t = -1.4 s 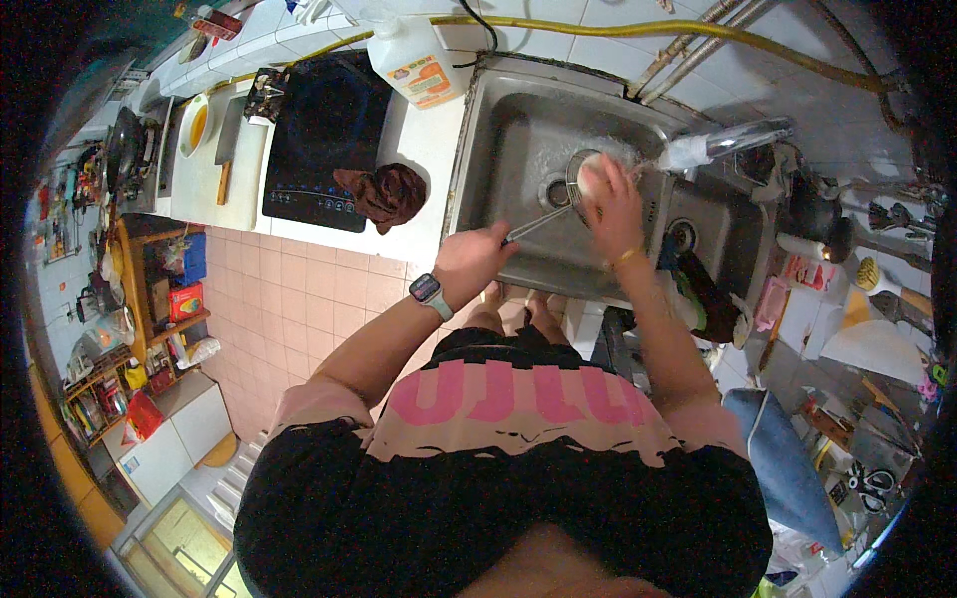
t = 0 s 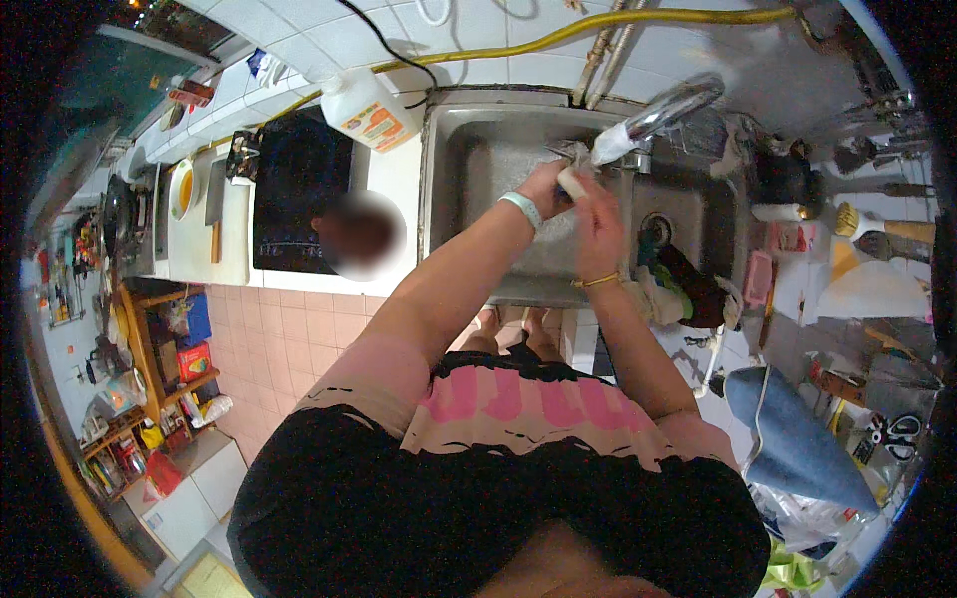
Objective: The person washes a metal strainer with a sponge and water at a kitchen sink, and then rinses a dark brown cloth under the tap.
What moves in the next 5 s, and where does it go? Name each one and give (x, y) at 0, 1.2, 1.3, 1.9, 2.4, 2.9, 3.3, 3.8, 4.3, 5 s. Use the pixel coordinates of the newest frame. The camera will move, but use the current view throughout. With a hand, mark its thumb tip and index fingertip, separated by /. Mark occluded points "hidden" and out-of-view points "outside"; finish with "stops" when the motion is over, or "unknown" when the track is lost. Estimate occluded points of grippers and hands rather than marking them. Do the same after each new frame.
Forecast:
wire strainer with blue handle: (550, 167) (532, 169) (529, 170) (512, 169) (525, 187) (528, 190) (525, 174) (512, 175) (473, 184) (464, 186)
round white sponge: (573, 182) (564, 210) (572, 197) (549, 159) (545, 167) (528, 181) (579, 181) (577, 186) (561, 183) (566, 183)
left hand: (568, 156)/(582, 166) (522, 223)/(530, 221) (515, 228)/(525, 224) (499, 238)/(513, 235) (499, 270)/(513, 262) (494, 280)/(498, 268) (484, 273)/(481, 249) (474, 267)/(480, 270) (445, 285)/(452, 289) (439, 289)/(446, 294)
right hand: (587, 195)/(586, 177) (591, 193)/(583, 192) (583, 191)/(582, 184) (547, 172)/(543, 157) (535, 177)/(542, 154) (519, 191)/(536, 158) (561, 181)/(568, 171) (609, 167)/(571, 158) (569, 161)/(554, 171) (577, 166)/(563, 157)

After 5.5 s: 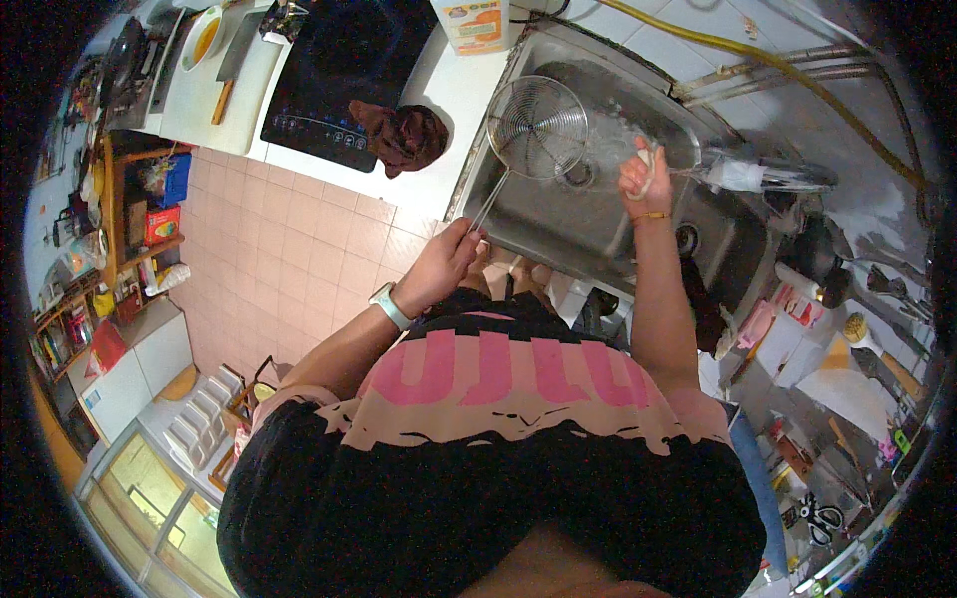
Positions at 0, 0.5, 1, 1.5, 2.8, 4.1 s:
wire strainer with blue handle: (535, 129) (533, 134) (530, 136) (539, 140) (626, 192) (573, 130)
round white sponge: (643, 169) (640, 171) (639, 168) (635, 169) (637, 162) (626, 178)
left hand: (477, 236)/(480, 242) (479, 243)/(482, 248) (481, 243)/(485, 248) (485, 248)/(489, 251) (564, 252)/(559, 265) (514, 214)/(502, 218)
right hand: (657, 151)/(640, 140) (657, 147)/(639, 159) (661, 152)/(637, 147) (647, 155)/(637, 142) (626, 165)/(637, 159) (640, 161)/(638, 151)

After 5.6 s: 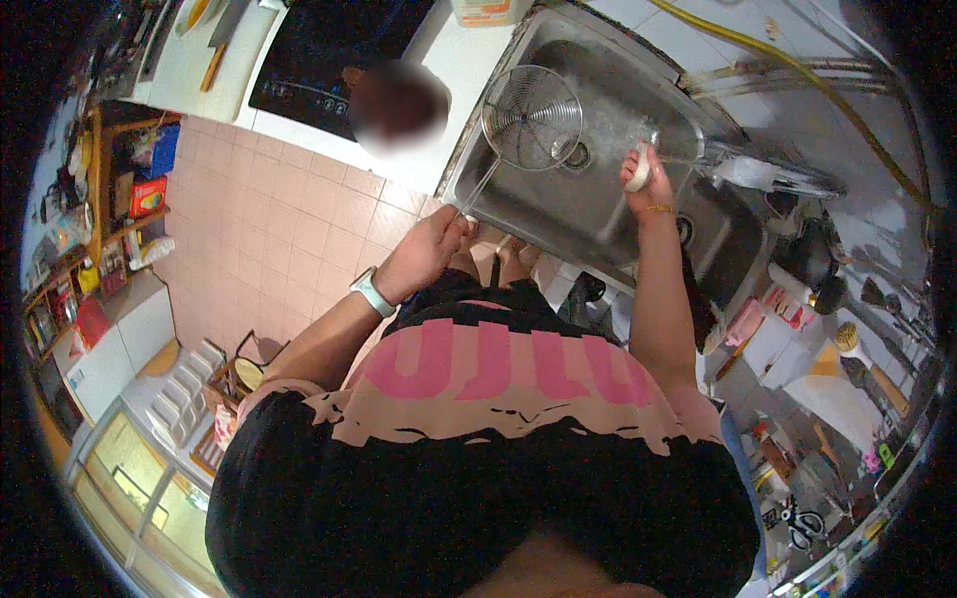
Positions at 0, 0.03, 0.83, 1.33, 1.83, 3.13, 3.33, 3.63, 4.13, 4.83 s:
wire strainer with blue handle: (531, 118) (528, 119) (517, 128) (580, 141) (623, 172) hidden hidden hidden (593, 144) (618, 147)
round white sponge: (640, 169) (638, 171) (645, 162) (649, 157) (628, 158) hidden hidden hidden (561, 196) (632, 211)
left hand: (467, 220)/(464, 232) (464, 222)/(461, 234) (461, 240)/(458, 246) (511, 229)/(503, 239) (559, 232)/(544, 243) (582, 201)/(579, 196) (597, 190)/(597, 185) (562, 209)/(558, 207) (533, 204)/(524, 196) (550, 199)/(543, 190)
right hand: (647, 152)/(638, 140) (648, 155)/(638, 141) (652, 138)/(644, 144) (662, 146)/(668, 133) (623, 178)/(631, 156) (624, 158)/(625, 144) (596, 159)/(598, 146) (583, 178)/(586, 166) (570, 220)/(579, 205) (619, 206)/(636, 194)

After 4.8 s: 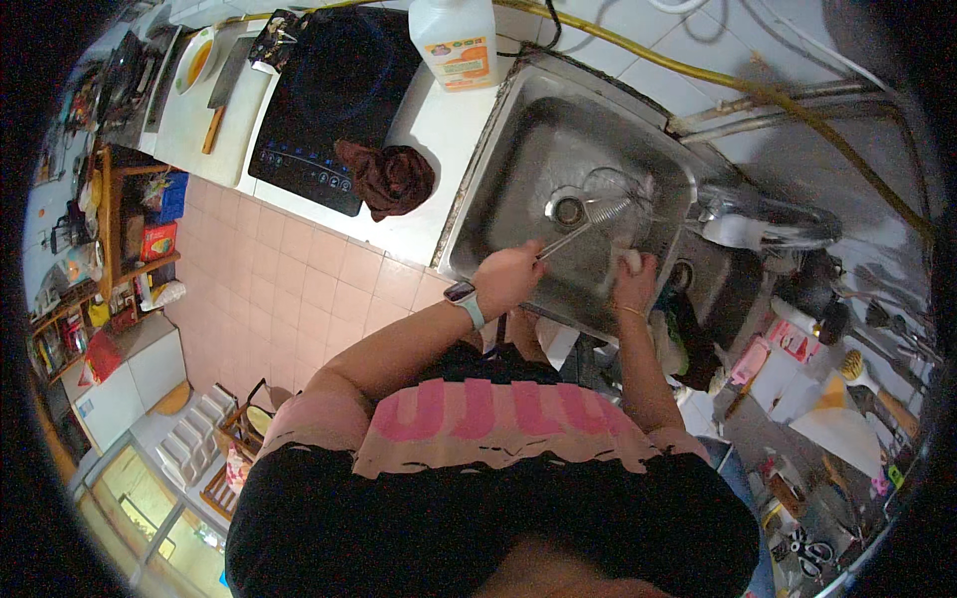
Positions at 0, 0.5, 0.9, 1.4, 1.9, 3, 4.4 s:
wire strainer with blue handle: (610, 205) (593, 199) (603, 221) (595, 206) (595, 173) (581, 163) (646, 224)
round white sponge: (630, 263) (655, 240) (617, 190) (649, 192) (600, 208) (669, 257) (766, 224)
chrome faucet handle: hidden hidden hidden hidden hidden (717, 231) (695, 220)
left hand: (544, 263)/(536, 253) (531, 259)/(521, 253) (526, 274)/(517, 265) (531, 272)/(522, 264) (593, 264)/(592, 258) (623, 177)/(627, 181) (673, 280)/(665, 289)
right hand: (616, 259)/(633, 245) (645, 242)/(657, 222) (598, 196)/(616, 173) (648, 187)/(648, 190) (583, 213)/(587, 207) (668, 261)/(665, 242) (680, 227)/(679, 221)

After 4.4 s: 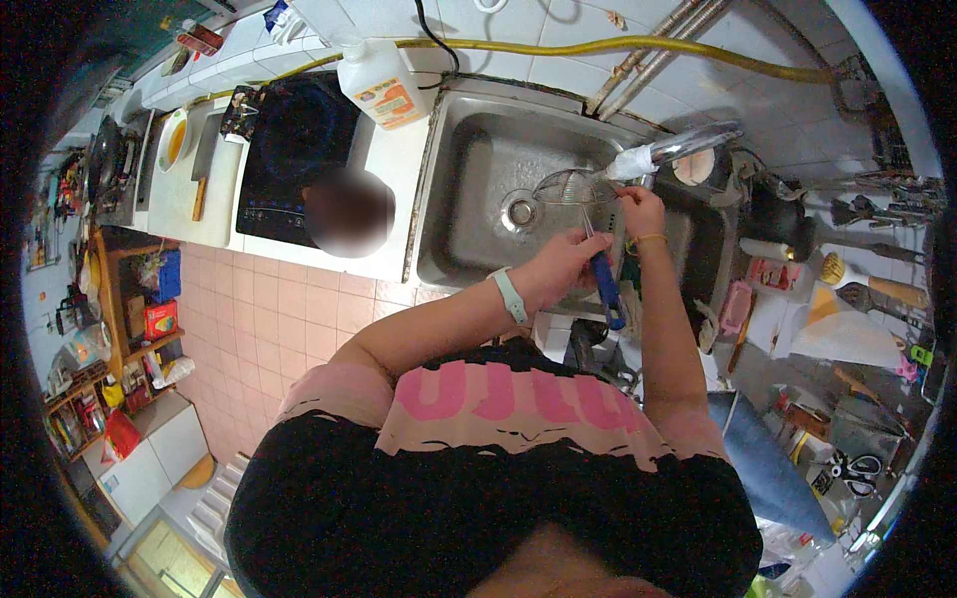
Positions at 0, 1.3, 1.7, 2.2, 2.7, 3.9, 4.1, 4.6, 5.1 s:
wire strainer with blue handle: (574, 194) (815, 279) (808, 238) (797, 207) stops
dark brown cloth: (348, 212) (348, 212) (348, 212) (348, 212) (363, 207) (523, 228) (523, 228) (550, 228) (523, 229)
left hand: (608, 233)/(607, 246) (454, 250)/(465, 247) (372, 237)/(378, 233) (357, 245)/(334, 214) (365, 214)/(359, 200) (418, 234)/(392, 199) (353, 248)/(322, 221) (376, 259)/(359, 227) (486, 273)/(483, 251)
right hand: (622, 196)/(622, 191) (914, 246)/(910, 231) (914, 211)/(908, 196) (852, 255)/(864, 246) (560, 267)/(554, 258) (621, 194)/(625, 175) (610, 211)/(613, 192) (557, 259)/(566, 236) (547, 233)/(554, 230)

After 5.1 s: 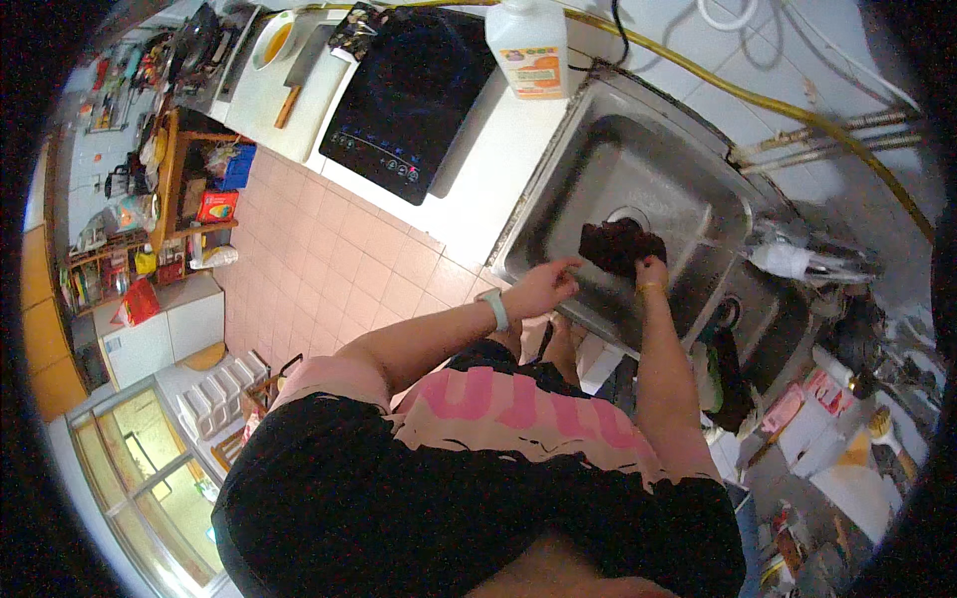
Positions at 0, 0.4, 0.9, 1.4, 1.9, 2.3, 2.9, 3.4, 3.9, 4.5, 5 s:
dark brown cloth: (619, 247) (662, 223) (652, 237) (641, 249) (666, 209) (660, 226) (652, 231) (661, 218) (669, 203) (643, 210) (626, 205)
small off-white rag: (751, 419) (751, 419) (751, 419) (751, 419) (751, 419) (751, 419) (751, 419) (751, 419) (751, 419) (746, 410) (773, 442)
left hand: (574, 287)/(579, 261) (649, 205)/(665, 220) (672, 201)/(682, 221) (659, 236)/(655, 235) (644, 188)/(668, 206) (654, 193)/(672, 213) (665, 204)/(678, 219) (663, 193)/(682, 208) (671, 205)/(681, 213) (659, 190)/(669, 203) (644, 195)/(650, 206)
right hand: (641, 260)/(648, 258) (700, 232)/(693, 228) (676, 214)/(674, 221) (663, 205)/(659, 209) (651, 222)/(652, 223) (655, 212)/(657, 222) (696, 212)/(672, 213) (636, 228)/(652, 221) (678, 210)/(685, 207) (744, 426)/(744, 434) (784, 441)/(775, 443)

